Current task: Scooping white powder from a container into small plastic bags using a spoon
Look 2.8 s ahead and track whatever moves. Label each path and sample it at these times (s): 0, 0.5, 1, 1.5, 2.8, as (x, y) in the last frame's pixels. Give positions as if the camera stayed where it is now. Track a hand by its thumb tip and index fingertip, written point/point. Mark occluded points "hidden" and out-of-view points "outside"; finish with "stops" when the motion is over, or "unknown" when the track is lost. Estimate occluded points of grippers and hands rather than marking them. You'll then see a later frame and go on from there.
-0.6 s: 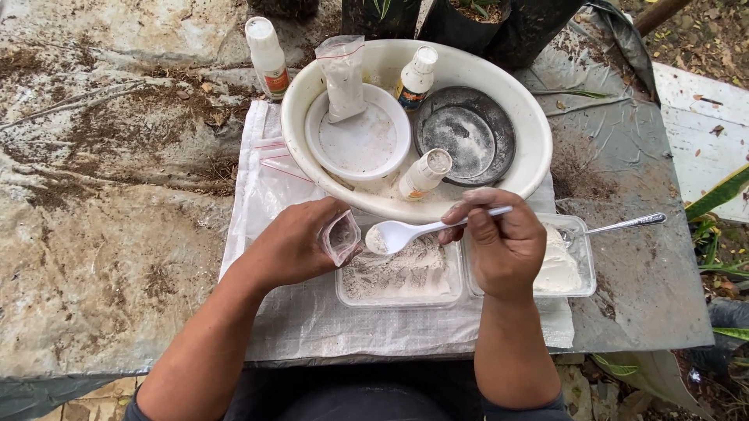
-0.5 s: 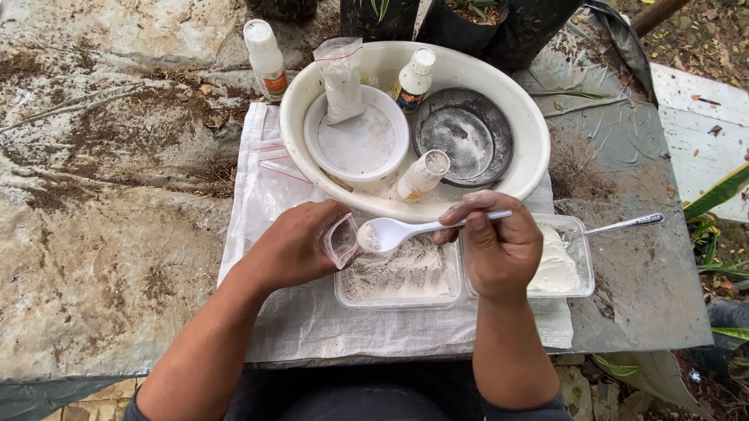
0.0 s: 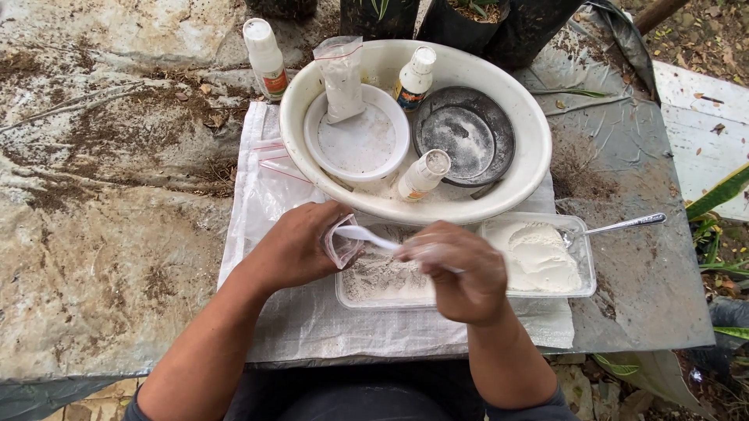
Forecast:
white plastic spoon: (393, 246) (384, 231) (422, 229) (379, 244) (414, 225)
small clear zip bag: (344, 243) (333, 226) (338, 234) (342, 238) (341, 240)
left hand: (362, 258)/(360, 216) (354, 242)/(350, 214) (360, 252)/(361, 208) (364, 257)/(365, 215) (354, 257)/(365, 210)
right hand: (421, 260)/(414, 259) (391, 232)/(386, 225) (470, 210)/(461, 196) (403, 260)/(392, 259) (459, 219)/(452, 206)

